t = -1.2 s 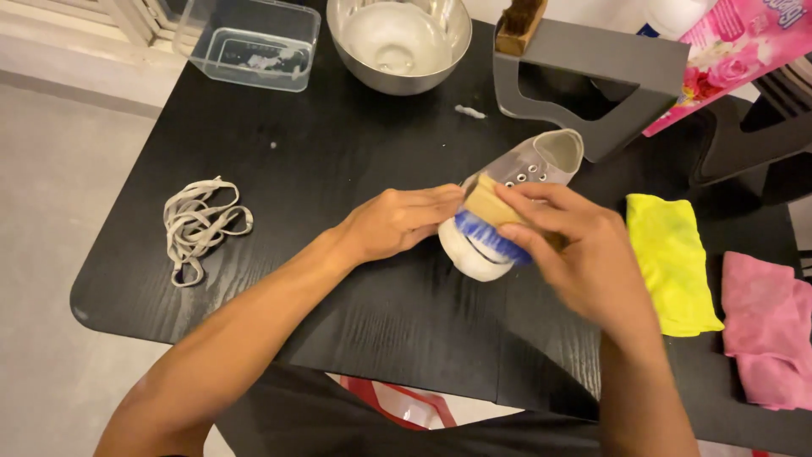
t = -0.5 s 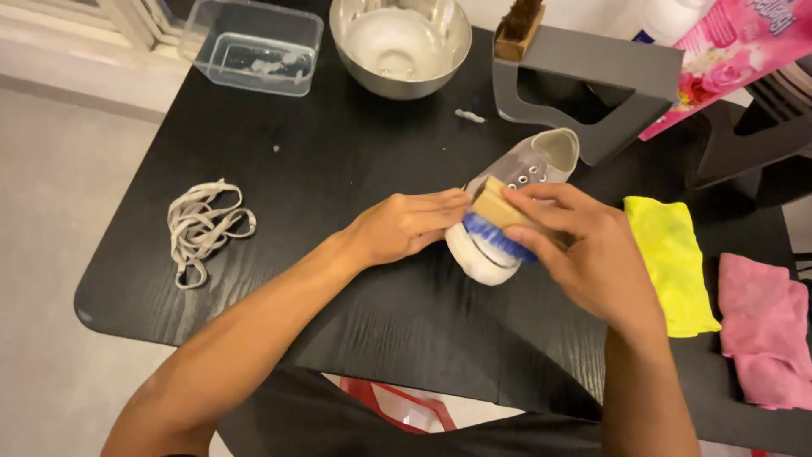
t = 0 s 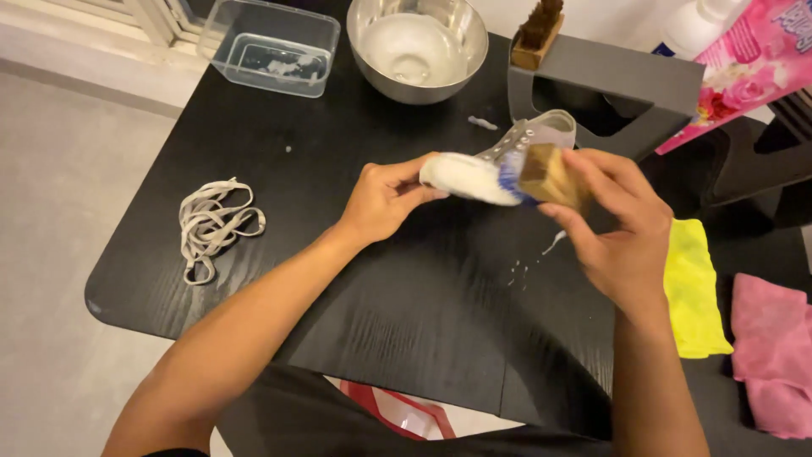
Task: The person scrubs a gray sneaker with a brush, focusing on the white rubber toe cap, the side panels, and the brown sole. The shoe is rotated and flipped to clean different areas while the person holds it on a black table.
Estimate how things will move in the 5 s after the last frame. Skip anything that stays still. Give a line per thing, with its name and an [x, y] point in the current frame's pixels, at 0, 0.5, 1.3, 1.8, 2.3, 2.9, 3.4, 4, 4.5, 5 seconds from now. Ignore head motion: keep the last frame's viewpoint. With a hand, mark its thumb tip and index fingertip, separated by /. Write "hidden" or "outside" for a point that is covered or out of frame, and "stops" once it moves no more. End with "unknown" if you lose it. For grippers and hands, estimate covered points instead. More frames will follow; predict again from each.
gray sneaker: [495, 165] [485, 151] [477, 154] [475, 151] [466, 145] [469, 120] [460, 109] [467, 130] [474, 149] [484, 160]
wooden brush with blue bristles: [539, 176] [558, 165] [546, 167] [592, 165] [594, 170] [631, 158] [591, 168] [606, 161] [544, 174] [586, 165]
left hand: [445, 195]/[449, 158] [435, 180]/[436, 159] [422, 165]/[427, 147] [419, 162]/[423, 147] [405, 151]/[409, 139] [376, 127]/[395, 128] [370, 122]/[386, 123] [392, 140]/[400, 128] [417, 161]/[422, 145] [432, 191]/[428, 177]
right hand: [545, 201]/[566, 157] [557, 184]/[586, 149] [555, 188]/[569, 154] [593, 183]/[613, 147] [594, 179]/[620, 143] [628, 172]/[638, 137] [597, 175]/[608, 138] [607, 178]/[634, 143] [549, 192]/[563, 157] [588, 183]/[608, 151]

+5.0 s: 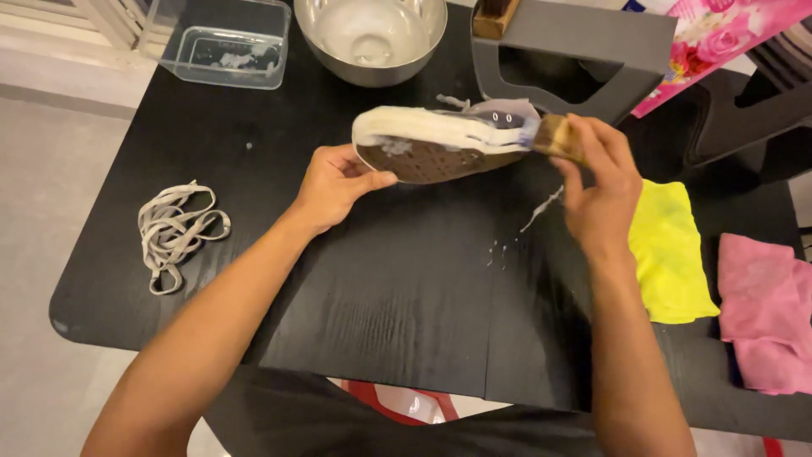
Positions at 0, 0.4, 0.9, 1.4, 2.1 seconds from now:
wooden brush with blue bristles: [551, 136] [552, 142] [515, 159] [531, 152] [552, 141]
left hand: [396, 177]/[391, 162] [406, 191]/[401, 167] [402, 188]/[399, 168] [407, 185]/[403, 161] [384, 167]/[386, 155]
right hand: [555, 154]/[571, 119] [555, 161]/[569, 125] [523, 178]/[533, 139] [540, 171]/[547, 135] [561, 160]/[567, 128]

